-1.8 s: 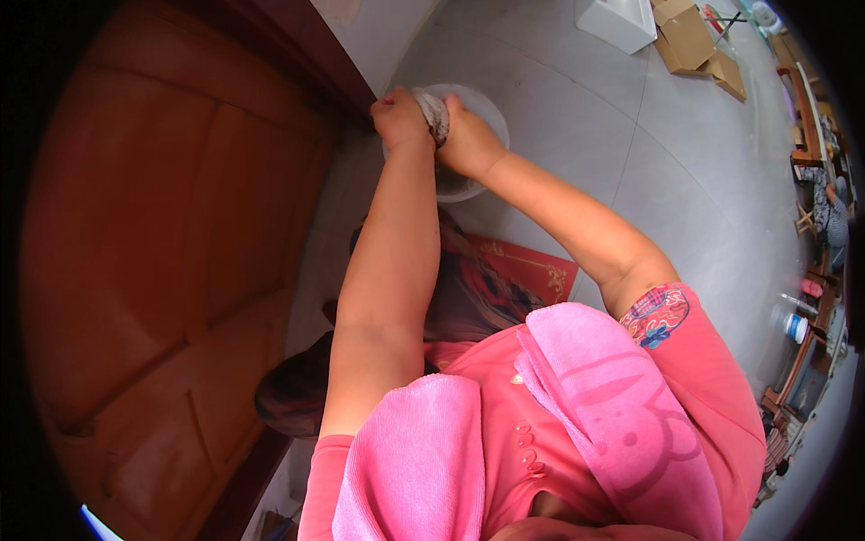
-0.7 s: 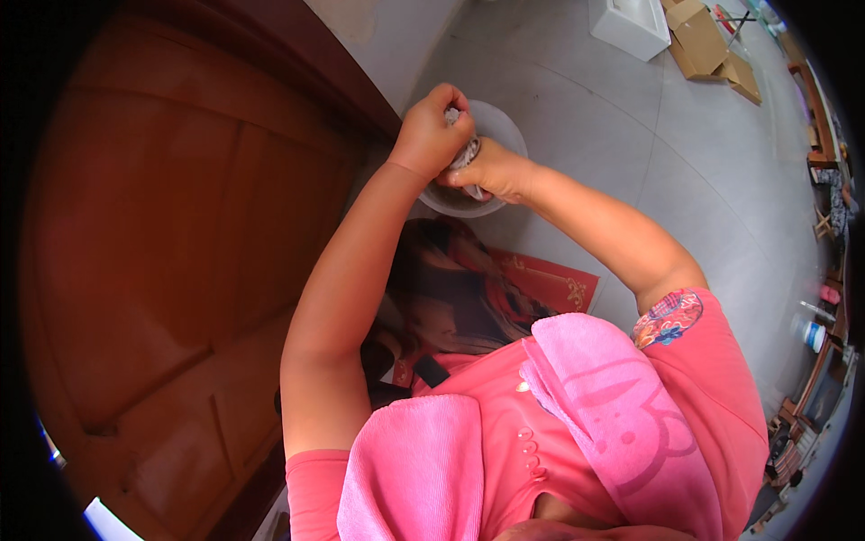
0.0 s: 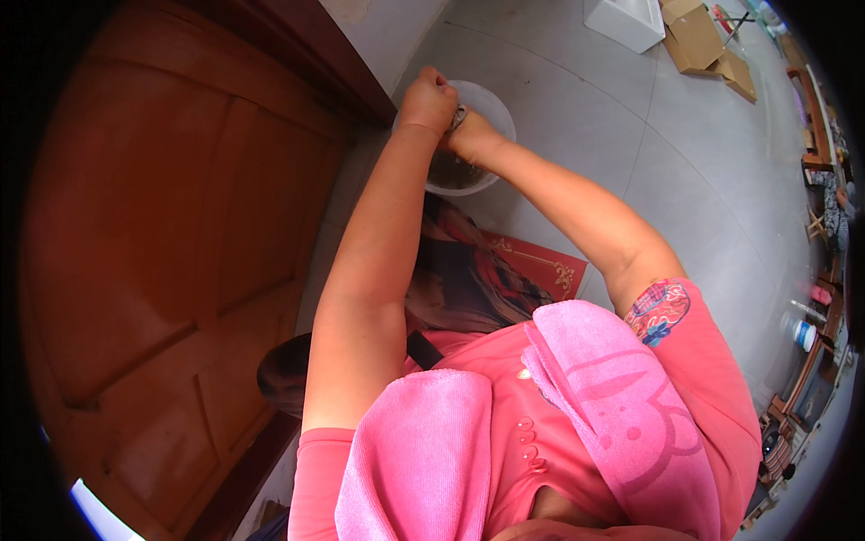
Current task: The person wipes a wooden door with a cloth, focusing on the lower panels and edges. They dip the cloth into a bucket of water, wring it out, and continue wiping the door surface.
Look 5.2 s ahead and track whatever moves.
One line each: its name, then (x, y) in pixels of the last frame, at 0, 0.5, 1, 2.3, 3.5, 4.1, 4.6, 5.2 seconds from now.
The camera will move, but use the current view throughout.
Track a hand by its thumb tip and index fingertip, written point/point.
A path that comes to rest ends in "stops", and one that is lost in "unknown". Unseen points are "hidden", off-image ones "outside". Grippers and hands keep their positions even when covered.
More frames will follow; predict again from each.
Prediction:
grey cleaning cloth: (457, 118) (456, 111) (434, 69) (258, 216) (235, 285) (171, 8) hidden outside
left hand: (448, 86)/(440, 83) (451, 76)/(427, 66) (427, 87)/(397, 82) (234, 262)/(252, 230) (209, 320)/(228, 266) (202, 282)/(222, 243) (211, 280)/(230, 244) (214, 286)/(233, 248)
right hand: (428, 138)/(433, 129) (426, 133)/(432, 107) (433, 110)/(452, 66) (249, 199)/(247, 192) (264, 313)/(219, 272) unknown

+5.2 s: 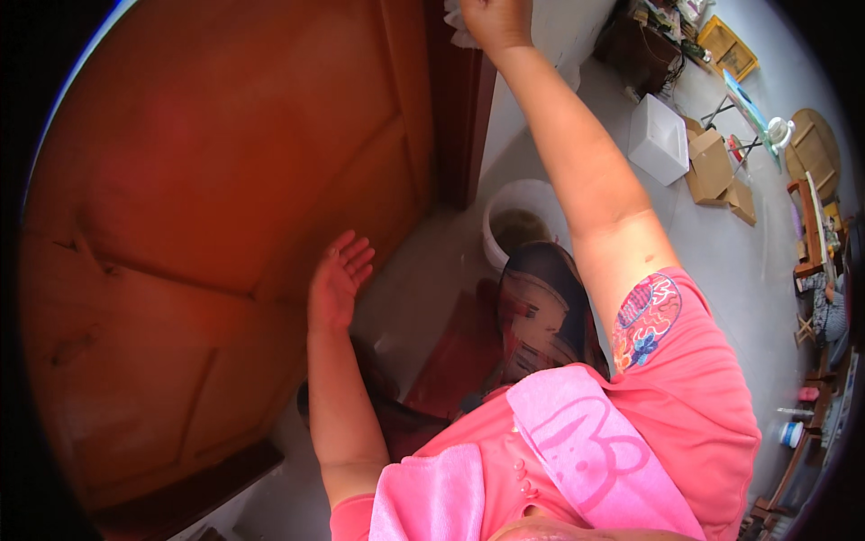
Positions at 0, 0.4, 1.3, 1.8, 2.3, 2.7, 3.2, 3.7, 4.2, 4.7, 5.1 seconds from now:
grey cleaning cloth: (459, 22) (464, 87) (469, 174) (467, 201) (445, 187) (439, 99) (435, 100) (430, 101) (440, 177) (441, 154) (443, 187)
left hand: (330, 248)/(351, 233) (324, 256)/(346, 239) (314, 275)/(333, 255) (317, 283)/(338, 267) (336, 271)/(352, 255) (343, 252)/(358, 239) (353, 246)/(365, 234) (355, 248)/(369, 236) (346, 262)/(360, 249) (343, 270)/(356, 252) (343, 268)/(355, 256)
right hand: outside (462, 98)/(472, 74) (459, 170)/(472, 173) (457, 204)/(472, 201) (451, 174)/(459, 174) (438, 82)/(454, 76) outside (449, 108)/(436, 86) (455, 185)/(443, 172) (456, 168)/(447, 145) (448, 204)/(447, 187)

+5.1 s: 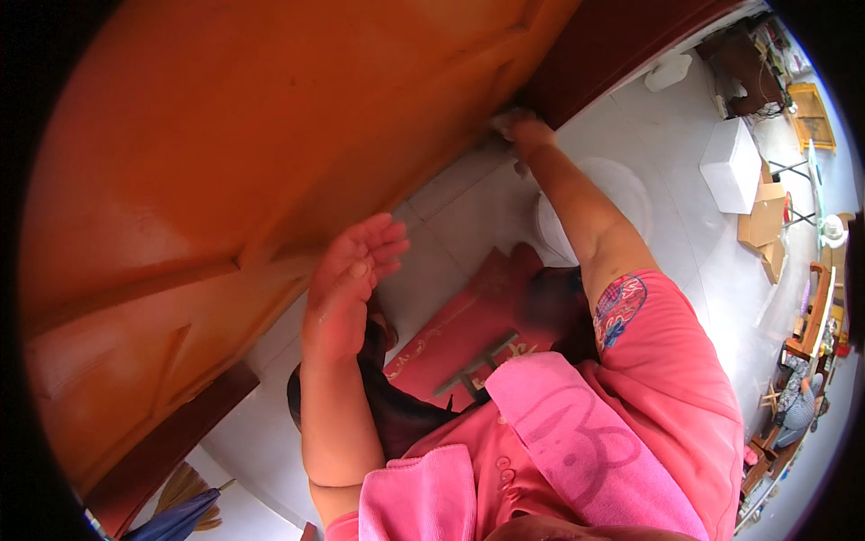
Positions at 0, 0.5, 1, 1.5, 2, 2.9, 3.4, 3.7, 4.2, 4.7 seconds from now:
grey cleaning cloth: (508, 122) (505, 134) (589, 15) outside hidden hidden hidden hidden hidden hidden
left hand: (362, 258)/(381, 216) (359, 250)/(382, 209) (385, 213)/(404, 186) (396, 210)/(411, 183) (379, 216)/(396, 189) (387, 219)/(403, 189) (396, 220)/(409, 191) (389, 221)/(403, 193) (371, 226)/(384, 199) (364, 233)/(378, 199)
right hand: (510, 146)/(513, 124) (511, 135)/(517, 119) (595, 6)/outside outside unknown

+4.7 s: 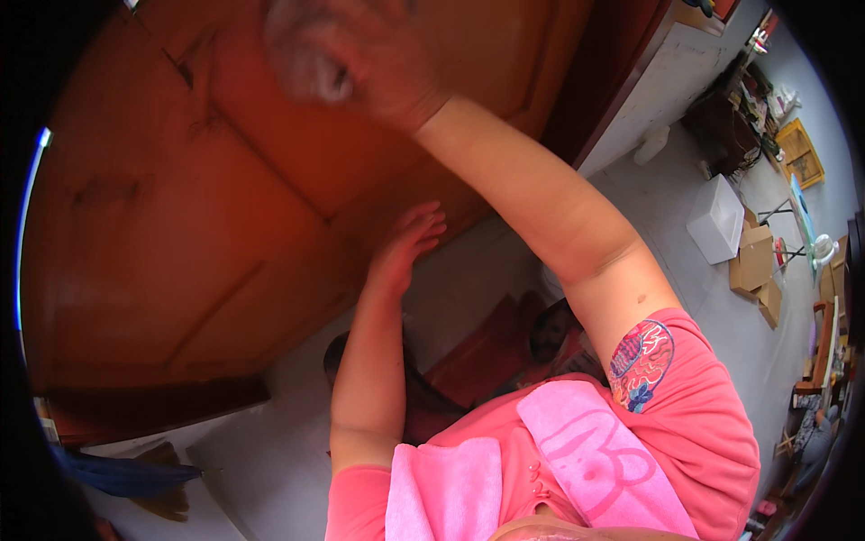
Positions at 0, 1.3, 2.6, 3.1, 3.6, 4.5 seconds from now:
grey cleaning cloth: (308, 57) (275, 115) (487, 58) (495, 32) (507, 102) (500, 118)
left hand: (425, 215)/(433, 204) (417, 216)/(419, 202) (432, 221)/(434, 213) (444, 223)/(446, 215) (439, 225)/(441, 215) (356, 224)/(352, 219)
right hand: (327, 61)/(300, 44) (299, 132)/(268, 126) (472, 79)/(497, 46) outside (495, 106)/(524, 86) (493, 113)/(508, 102)

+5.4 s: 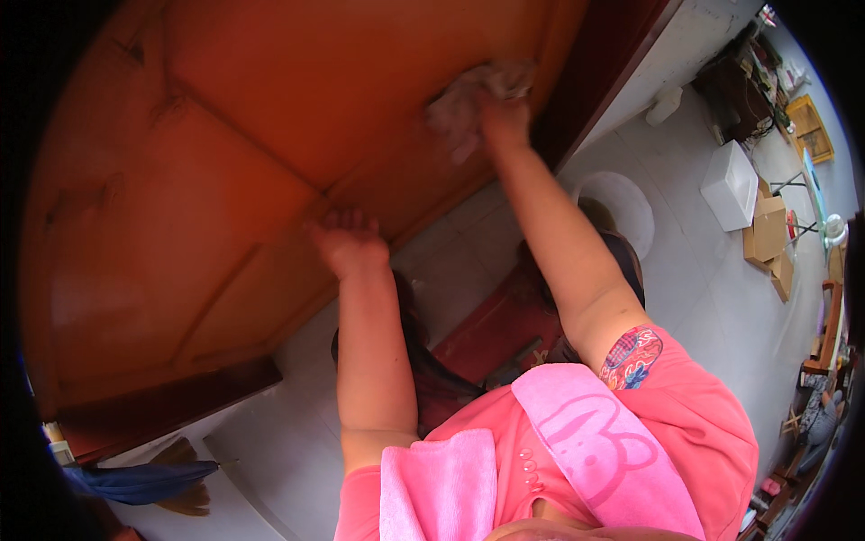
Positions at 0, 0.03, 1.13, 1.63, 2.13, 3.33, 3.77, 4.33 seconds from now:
grey cleaning cloth: (473, 103) (479, 98) (448, 118) (366, 176) (414, 40) (448, 105) outside (376, 120)
left hand: (299, 230)/(329, 212) (299, 229)/(330, 212) (283, 239)/(298, 225) (278, 230)/(294, 207) (287, 233)/(303, 224) (292, 227)/(304, 218) stops
right hand: (470, 90)/(491, 76) (484, 83)/(505, 71) (450, 97)/(455, 96) (362, 156)/(365, 150) (418, 12)/outside (445, 86)/(455, 78) outside (365, 96)/(373, 83)

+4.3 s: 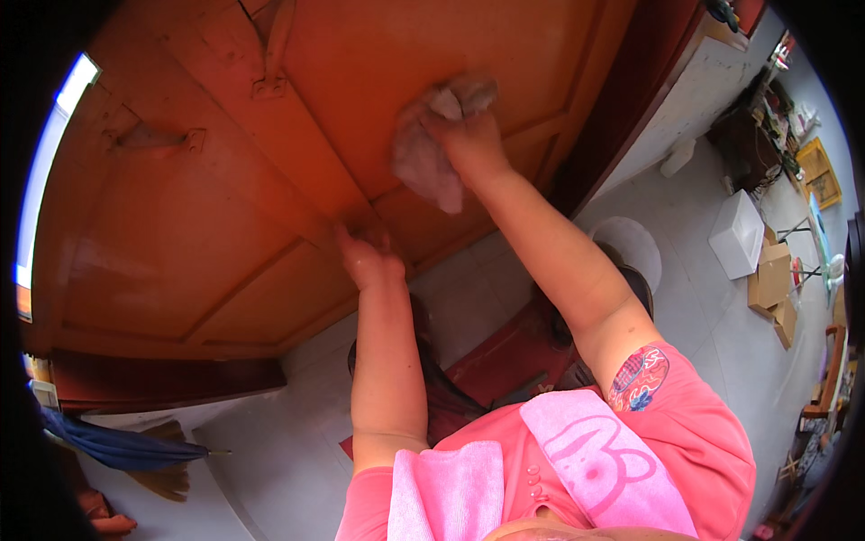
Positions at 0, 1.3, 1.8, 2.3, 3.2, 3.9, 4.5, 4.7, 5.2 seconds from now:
grey cleaning cloth: (432, 141) (330, 80) (367, 158) (347, 120) (556, 122) (521, 135) (481, 190) (394, 240) (535, 168)
left hand: (336, 225)/(346, 222) (337, 226)/(348, 220) (330, 229)/(347, 217) (333, 223)/(345, 208) (340, 219)/(351, 214) (317, 237)/(331, 231) (342, 221)/(344, 221) stops
right hand: (427, 118)/(434, 108) (311, 55)/(321, 36) (365, 163)/(358, 148) (327, 121)/(341, 114) (555, 110)/(560, 103) (521, 138)/(535, 128) (471, 183)/(478, 173) (381, 247)/(392, 231) (544, 151)/(541, 148)

